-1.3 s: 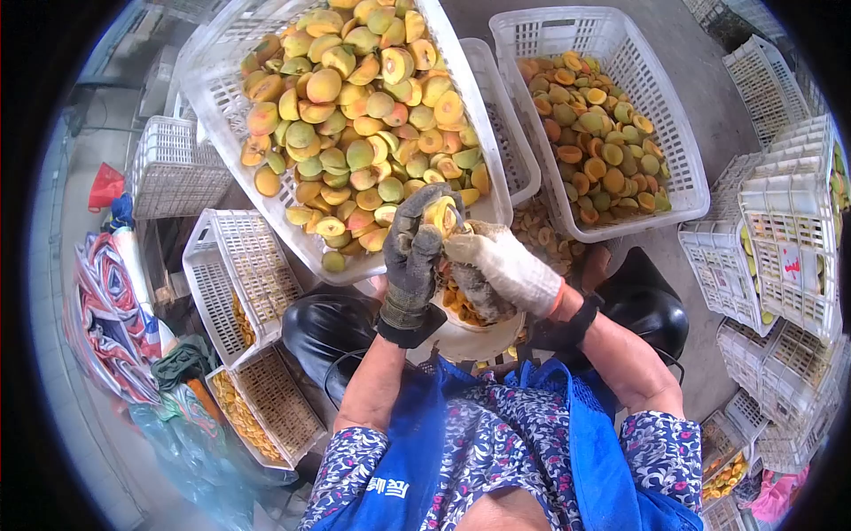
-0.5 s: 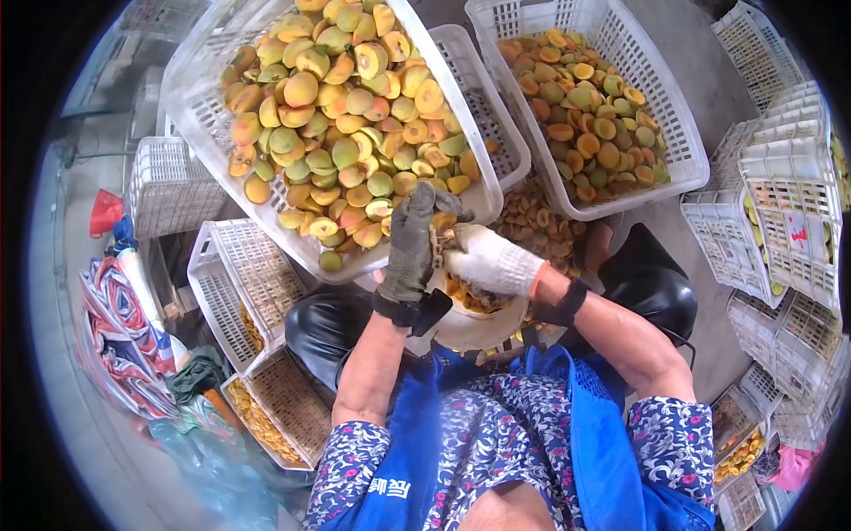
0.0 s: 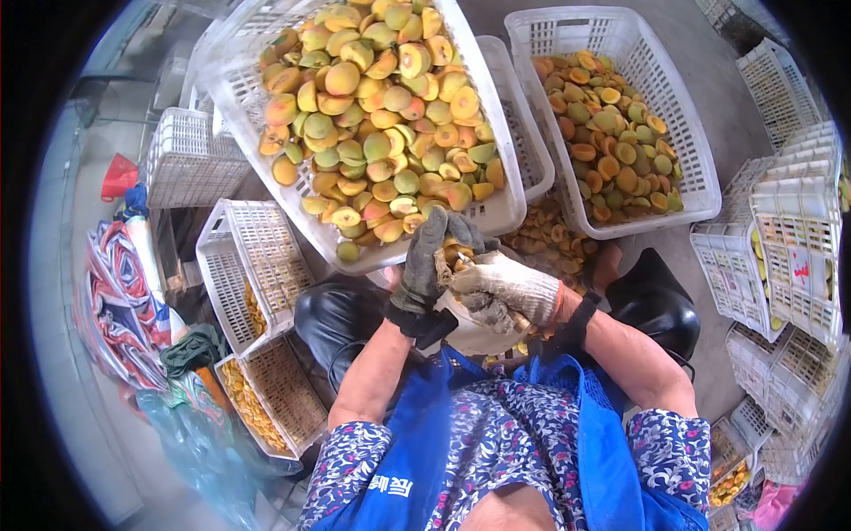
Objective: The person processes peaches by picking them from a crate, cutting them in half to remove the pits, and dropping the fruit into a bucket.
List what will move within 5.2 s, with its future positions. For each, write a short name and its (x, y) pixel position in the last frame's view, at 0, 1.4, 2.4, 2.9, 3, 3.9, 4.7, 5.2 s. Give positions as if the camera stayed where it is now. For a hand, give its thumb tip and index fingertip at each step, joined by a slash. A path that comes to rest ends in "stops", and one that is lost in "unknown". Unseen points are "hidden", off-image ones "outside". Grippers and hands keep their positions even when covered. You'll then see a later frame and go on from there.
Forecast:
small metal pitting knife: (460, 263) hidden (436, 242) (457, 241) (459, 243) (457, 294) (487, 240) (488, 210)
yellow-green peach half: hidden (341, 236) (407, 244) (441, 229) (444, 232) (443, 280) hidden hidden
left hand: (436, 210)/(463, 238) (295, 246)/(338, 196) (385, 248)/(408, 214) (419, 224)/(444, 204) (432, 227)/(447, 204) (424, 242)/(462, 273) (462, 196)/(467, 172) (430, 202)/(446, 175)
right hand: (461, 285)/(457, 293) (504, 305)/(506, 293) (449, 282)/(437, 266) (456, 255)/(453, 252) (458, 262)/(461, 267) (458, 314)/(452, 330) (488, 267)/(489, 250) (490, 245)/(480, 232)

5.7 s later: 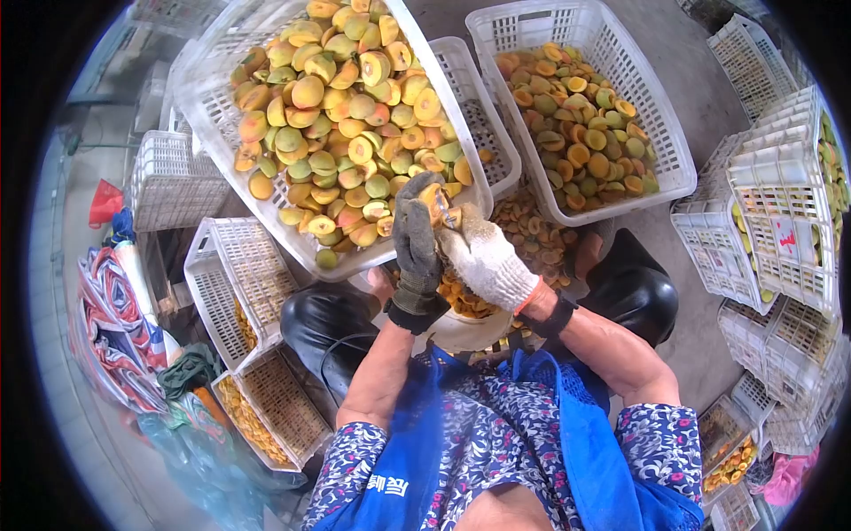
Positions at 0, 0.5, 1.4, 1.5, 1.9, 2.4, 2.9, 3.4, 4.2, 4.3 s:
small metal pitting knife: (447, 212) (447, 211) (443, 243) (441, 253) (433, 294) (455, 273) (440, 193) (449, 197) (445, 258) (446, 255)
orange peach half: (432, 202) (433, 207) (434, 228) (433, 241) (397, 261) hidden hidden hidden hidden hidden
yellow peach half: hidden hidden hidden hidden hidden hidden (404, 181) (435, 186) (430, 247) (432, 260)
left hand: (422, 206)/(429, 176) (407, 209)/(430, 183) (404, 194)/(439, 212) (413, 205)/(444, 229) (373, 228)/(406, 247) (368, 154)/(351, 140) (402, 188)/(401, 167) (427, 201)/(418, 184) (414, 211)/(443, 241) (419, 227)/(440, 253)
right hand: (448, 249)/(448, 234) (459, 263)/(449, 231) (440, 260)/(441, 247) (438, 270)/(440, 261) (439, 320)/(447, 325) (471, 287)/(466, 281) (442, 233)/(445, 214) (459, 237)/(454, 222) (444, 279)/(441, 285) (462, 311)/(456, 305)

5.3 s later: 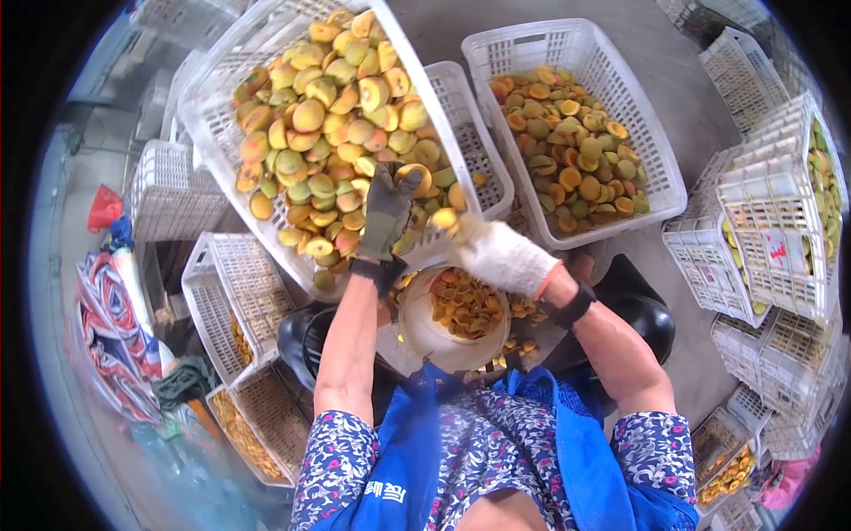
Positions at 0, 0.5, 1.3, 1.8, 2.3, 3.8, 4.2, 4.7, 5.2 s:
small metal pitting knife: (459, 230) (436, 222) (432, 259) (431, 238) (430, 213) (432, 248) (410, 275) (427, 283) (440, 186)
yellow peach half: (414, 179) (422, 213) (416, 244) (434, 138) hidden hidden hidden hidden hidden
yellow peach half: hidden hidden hidden hidden (371, 151) (427, 239) (399, 253) (534, 64) hidden
left hand: (420, 177)/(402, 168) (411, 226)/(406, 200) (393, 222)/(427, 229) (382, 134)/(396, 112) (371, 154)/(372, 136) (394, 197)/(424, 220) (352, 223)/(378, 237) (325, 112)/(306, 86) (360, 181)/(362, 150)
right hand: (462, 252)/(466, 250) (445, 259)/(444, 244) (444, 284)/(441, 281) (465, 303)/(468, 298) (442, 246)/(440, 226) (433, 273)/(433, 263) (419, 297)/(420, 307) (441, 302)/(434, 283) (426, 228)/(438, 212)

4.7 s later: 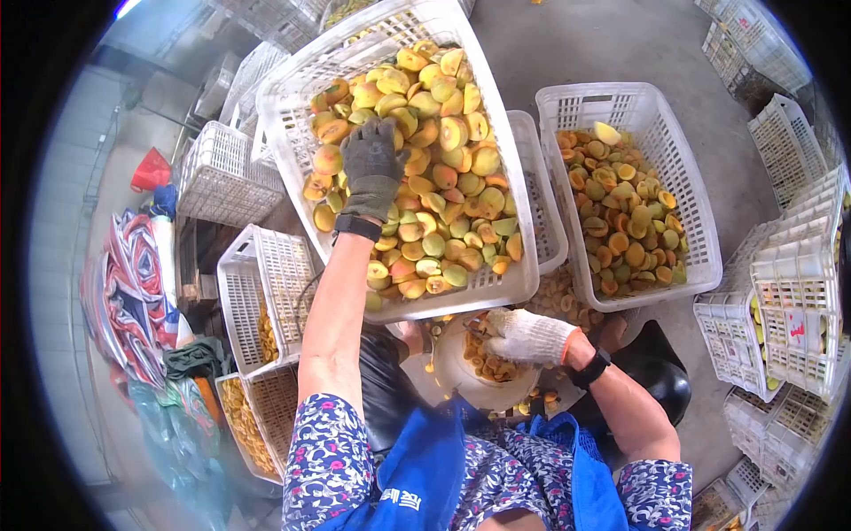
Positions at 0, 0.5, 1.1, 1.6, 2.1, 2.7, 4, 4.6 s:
small metal pitting knife: (479, 325) (510, 239) (493, 239) (467, 254) (471, 264) (480, 283) hidden (490, 262)
yellow peach half: hidden (449, 217) (453, 262) (438, 251) (458, 260) (474, 273) hidden hidden
yellow peach half: hidden (463, 223) (481, 260) hidden hidden hidden hidden hidden
left hand: (406, 142)/(392, 113) (442, 223)/(444, 192) (455, 268)/(456, 236) (434, 258)/(431, 223) (449, 266)/(456, 234) (449, 249)/(481, 251) (456, 250)/(451, 236) (453, 253)/(461, 243)
right hand: (489, 345)/(484, 326) (492, 276)/(503, 263) (480, 273)/(483, 243) (474, 294)/(474, 271) (482, 298)/(474, 281) (479, 301)/(479, 297) (503, 361)/(504, 355) (491, 299)/(493, 284)

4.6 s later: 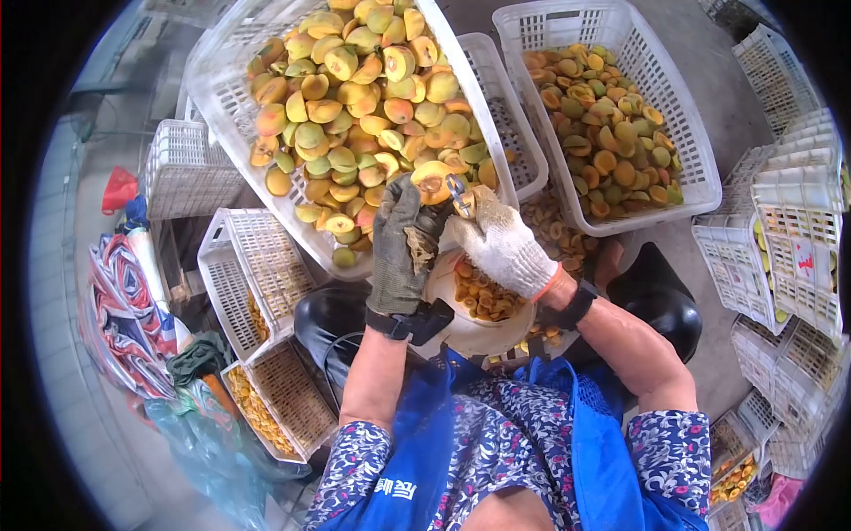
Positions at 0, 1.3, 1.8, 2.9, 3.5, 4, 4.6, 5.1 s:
small metal pitting knife: (457, 194) (444, 272) hidden (458, 172) (437, 179) (425, 176) (445, 194) (448, 213)
orange peach half: (432, 182) (437, 256) (503, 147) hidden hidden hidden hidden hidden
yellow peach half: hidden hidden hidden (440, 204) (354, 183) (393, 183) (427, 184) (434, 200)
left hand: (410, 189)/(419, 177) (426, 220)/(447, 251) (437, 163)/(451, 151) (458, 228)/(432, 177) (346, 210)/(347, 167) (381, 199)/(378, 154) (421, 195)/(420, 158) (404, 169)/(436, 178)
right hand: (465, 235)/(464, 218) (448, 297)/(447, 303) (482, 309)/(485, 307) (427, 213)/(433, 182) (436, 206)/(433, 177) (441, 222)/(432, 191) (452, 233)/(453, 212) (461, 244)/(463, 238)

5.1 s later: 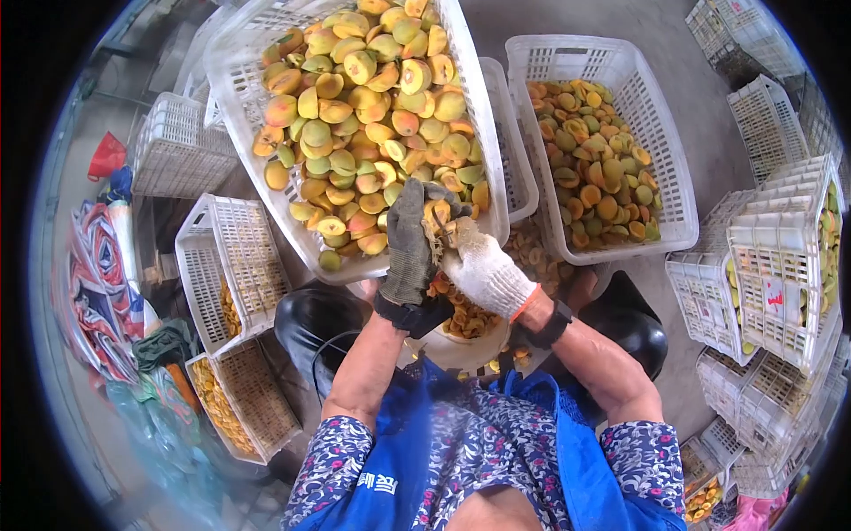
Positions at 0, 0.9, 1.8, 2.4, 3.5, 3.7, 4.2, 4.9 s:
small metal pitting knife: (444, 228) (488, 212) (452, 220) (440, 241) (437, 263) (433, 262) (445, 259) (442, 269)
yellow peach half: (436, 215) (476, 204) hidden hidden hidden hidden hidden hidden
yellow peach half: hidden (395, 219) (441, 209) (437, 229) (433, 254) (427, 255) (438, 249) (432, 264)
left hand: (412, 182)/(440, 194) (378, 202)/(406, 198) (423, 215)/(435, 186) (414, 199)/(443, 211) (432, 217)/(442, 239) (417, 216)/(433, 238) (422, 208)/(441, 228) (412, 218)/(434, 233)
right hand: (453, 260)/(456, 254) (475, 226)/(474, 202) (452, 256)/(452, 247) (443, 273)/(448, 254) (447, 288)/(451, 279) (449, 286)/(451, 272) (445, 279)/(448, 272) (453, 292)/(455, 276)

